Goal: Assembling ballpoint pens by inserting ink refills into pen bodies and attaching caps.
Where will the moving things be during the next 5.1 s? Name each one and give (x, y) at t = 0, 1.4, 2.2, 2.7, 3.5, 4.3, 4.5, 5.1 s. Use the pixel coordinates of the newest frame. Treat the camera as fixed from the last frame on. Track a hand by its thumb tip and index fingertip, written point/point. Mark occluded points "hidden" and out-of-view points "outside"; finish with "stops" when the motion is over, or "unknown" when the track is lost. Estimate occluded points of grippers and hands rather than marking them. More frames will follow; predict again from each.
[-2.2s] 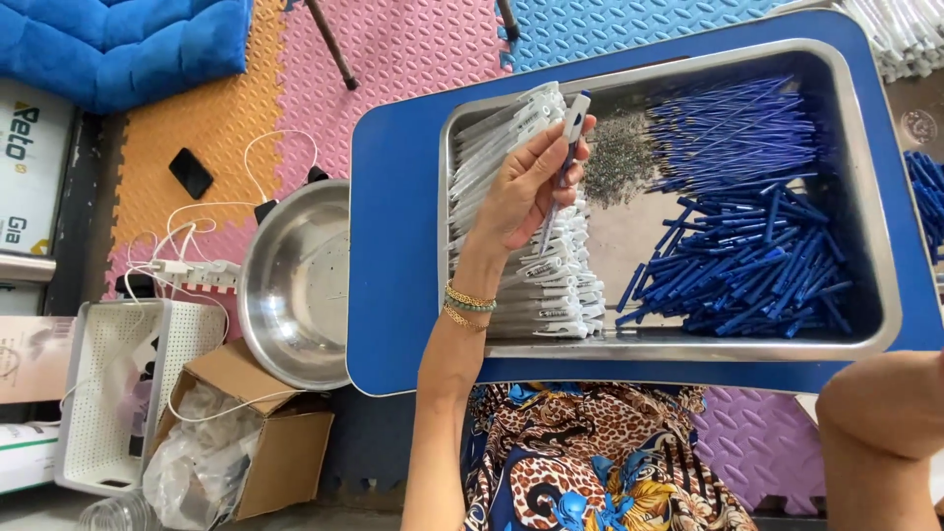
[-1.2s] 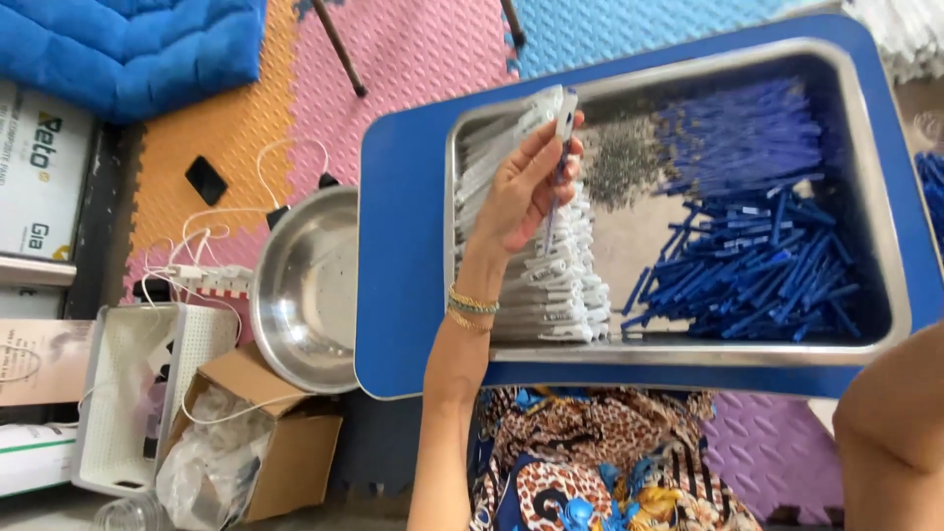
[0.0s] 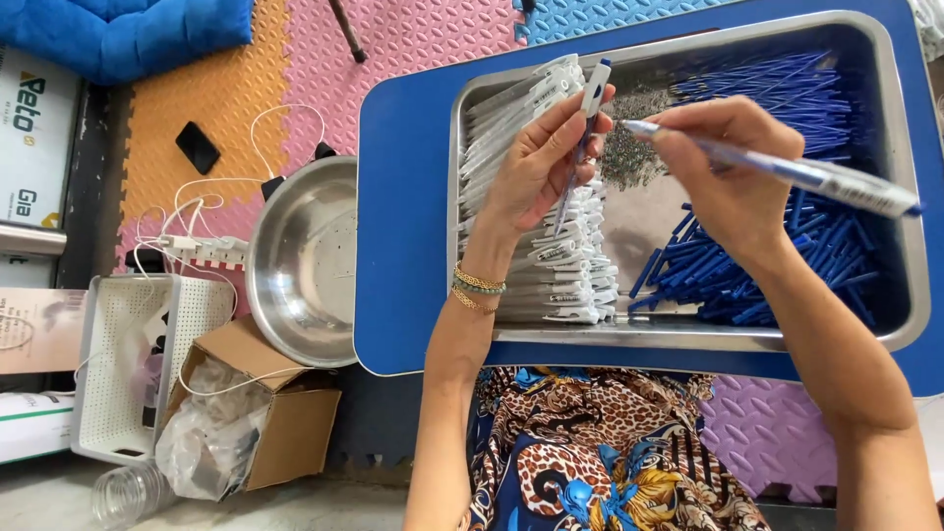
white and blue click pen: (578, 148) (589, 148) (592, 152) (590, 144) (593, 148) (593, 151) (590, 149) (599, 160)
white and blue click pen: (770, 167) (728, 169) (729, 175) (725, 176) (729, 176) (745, 161) (765, 162) (739, 135)
left hand: (579, 125)/(600, 91) (586, 128)/(610, 100) (590, 137)/(609, 107) (587, 125)/(611, 97) (586, 133)/(607, 106) (592, 132)/(609, 106) (588, 128)/(610, 106) (601, 145)/(624, 126)
right hand: (659, 143)/(667, 120) (625, 160)/(631, 141) (623, 158)/(633, 142) (631, 147)/(642, 136) (628, 159)/(634, 145) (633, 148)/(645, 141) (659, 134)/(665, 136) (677, 114)/(657, 87)

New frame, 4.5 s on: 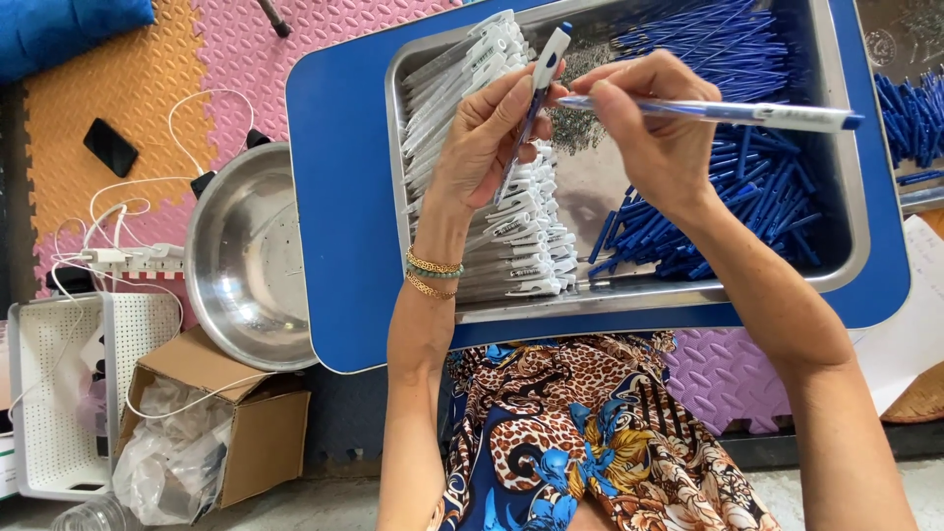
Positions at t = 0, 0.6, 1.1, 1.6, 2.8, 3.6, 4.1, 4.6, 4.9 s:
white and blue click pen: (529, 115) (541, 126) (538, 125) (529, 110) (538, 113) (543, 112) (541, 117) (541, 114) (549, 118)
white and blue click pen: (708, 112) (679, 86) (659, 83) (749, 96) (695, 94) (700, 98) (693, 107) (697, 88) (724, 54)
left hand: (525, 93)/(545, 66) (541, 110)/(563, 87) (527, 100)/(553, 80) (523, 95)/(549, 78) (533, 102)/(556, 80) (526, 95)/(558, 85) (529, 97)/(559, 80) (534, 103)/(559, 81) (537, 100)/(570, 85)
right hand: (598, 92)/(605, 93) (614, 68)/(590, 40) (593, 74)/(588, 23) (685, 75)/(633, 62) (567, 106)/(583, 93) (574, 105)/(592, 89) (567, 115)/(581, 98) (567, 107)/(580, 92) (614, 72)/(613, 69)

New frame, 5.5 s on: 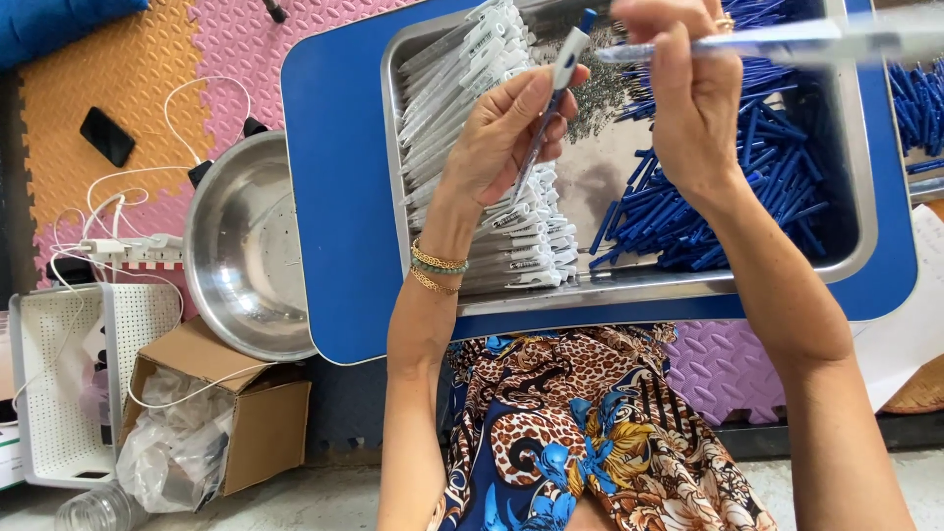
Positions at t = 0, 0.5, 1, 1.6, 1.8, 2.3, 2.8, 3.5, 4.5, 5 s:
white and blue click pen: (767, 47) (701, 86) (702, 80) (601, 192) (720, 135) (689, 97) (738, 102) (769, 89) (714, 122) (730, 124)
left hand: (541, 84)/(576, 74) (539, 83)/(568, 62) (540, 86)/(565, 64) (530, 75)/(562, 59) (536, 81)/(560, 60) (545, 92)/(571, 86) (547, 95)/(580, 79) (555, 93)/(588, 84) (546, 90)/(576, 82) (559, 98)/(587, 78)
right hand: (659, 41)/(617, 29) (576, 103)/(592, 78) (575, 97)/(594, 78) (550, 126)/(552, 118) (611, 90)/(607, 98) (620, 35)/(600, 12) (675, 30)/(637, 7) (691, 40)/(628, 38) (588, 109)/(619, 93) (599, 107)/(626, 96)

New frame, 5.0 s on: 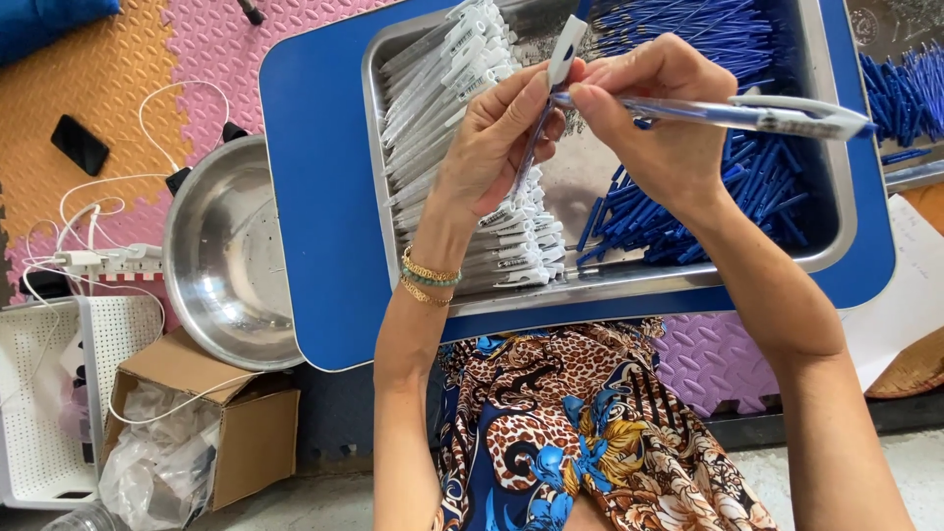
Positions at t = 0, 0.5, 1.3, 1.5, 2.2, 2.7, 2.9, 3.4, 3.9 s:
white and blue click pen: (547, 100) (538, 192) (529, 239) (528, 232) (532, 268) (530, 277) (526, 280) (523, 274) (512, 250)
white and blue click pen: (711, 114) (705, 227) (674, 315) (619, 347) (716, 307) (666, 271) (646, 272) (621, 306) (728, 232)
left hand: (538, 92)/(566, 71) (529, 185)/(557, 171) (526, 255)/(523, 215) (524, 249)/(523, 211) (523, 268)/(543, 228) (520, 269)/(547, 233) (517, 264)/(543, 234) (514, 257)/(539, 231) (504, 231)/(536, 214)
right hand: (579, 101)/(606, 88) (575, 209)/(602, 198) (553, 263)/(574, 265) (548, 269)/(557, 278) (612, 223)/(585, 205) (567, 229)/(545, 218) (563, 224)/(543, 203) (557, 238)/(544, 224) (662, 213)/(591, 221)

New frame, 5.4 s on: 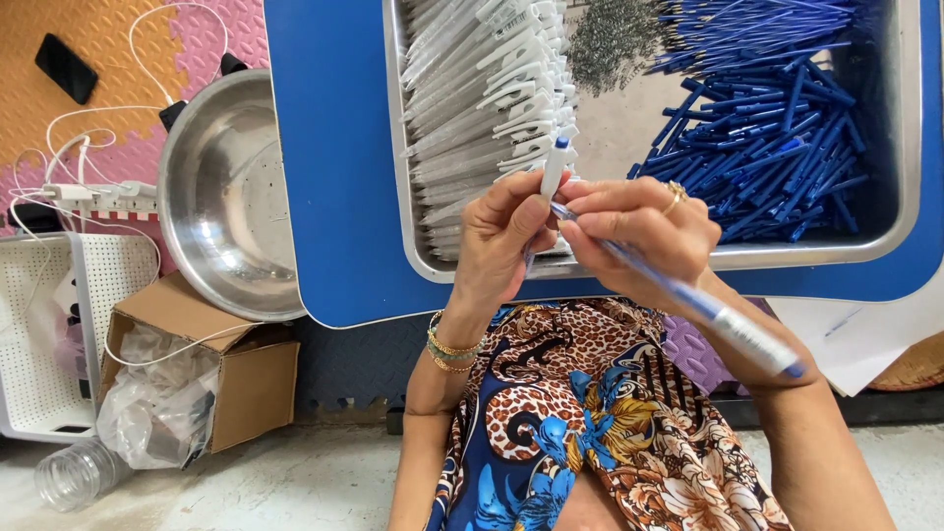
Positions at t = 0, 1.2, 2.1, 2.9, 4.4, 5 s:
white and blue click pen: (544, 201) (556, 218) (554, 202) (556, 188) (547, 209) (553, 208)
white and blue click pen: (676, 288) (692, 208) (725, 227) (654, 303) (729, 189) (690, 233)
left hand: (538, 198)/(548, 169) (546, 189)/(577, 179) (542, 185)/(565, 168) (551, 184)/(563, 163) (532, 188)/(571, 179) (544, 197)/(564, 162)
right hand: (565, 219)/(579, 224) (618, 164)/(590, 139) (587, 207)/(600, 197) (574, 214)/(573, 219) (638, 134)/(608, 113) (602, 167)/(586, 124)

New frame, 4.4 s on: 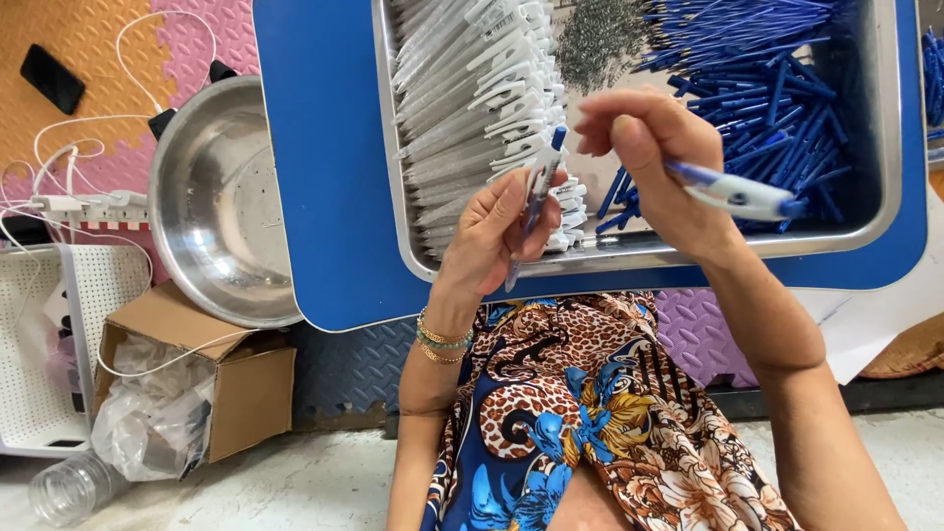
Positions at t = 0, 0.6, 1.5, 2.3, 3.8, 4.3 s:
white and blue click pen: (534, 207) (540, 206) (531, 200) (536, 201) (545, 221) (548, 221)
white and blue click pen: (708, 181) (672, 225) (771, 205) (681, 250) (658, 178) (644, 150)
left hand: (518, 186)/(556, 177) (530, 194)/(549, 160) (520, 178)/(545, 151) (530, 190)/(539, 157) (535, 200)/(557, 174) (538, 203)/(562, 182)
right hand: (619, 130)/(590, 110) (585, 162)/(568, 121) (757, 182)/(620, 194) (561, 207)/(579, 204) (590, 154)/(575, 142) (589, 164)/(583, 170)

